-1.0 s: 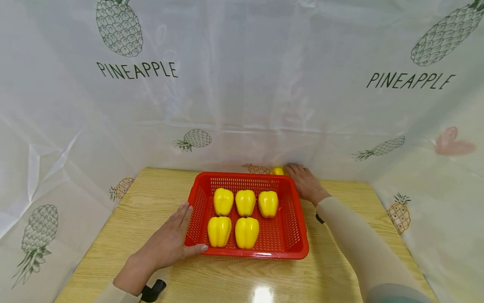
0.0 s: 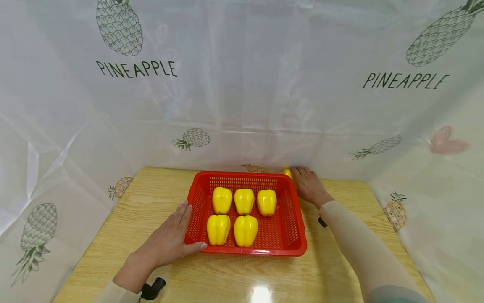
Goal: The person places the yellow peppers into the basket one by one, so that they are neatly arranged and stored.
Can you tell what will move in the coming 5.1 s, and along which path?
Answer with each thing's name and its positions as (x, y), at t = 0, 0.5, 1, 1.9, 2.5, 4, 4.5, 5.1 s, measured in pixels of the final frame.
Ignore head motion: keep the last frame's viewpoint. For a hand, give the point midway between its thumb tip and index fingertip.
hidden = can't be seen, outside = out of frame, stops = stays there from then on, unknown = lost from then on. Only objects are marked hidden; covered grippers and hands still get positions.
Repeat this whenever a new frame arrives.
yellow bell pepper: (288, 173) (306, 186) (317, 197) (314, 201) (311, 202) (303, 188) (285, 198) (273, 220)
right hand: (294, 179) (313, 189) (324, 205) (321, 204) (314, 202) (308, 191) (287, 201) (274, 222)

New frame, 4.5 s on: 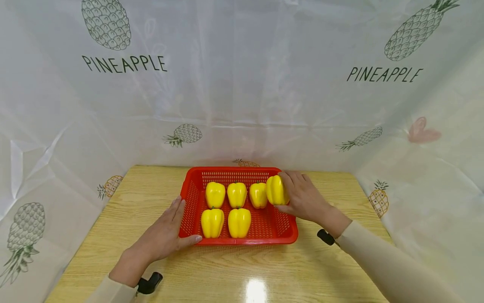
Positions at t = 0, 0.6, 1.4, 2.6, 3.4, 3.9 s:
yellow bell pepper: (276, 190) (266, 211) (264, 220) stops
right hand: (279, 192) (266, 214) (263, 223) (263, 224) (263, 221) (268, 212)

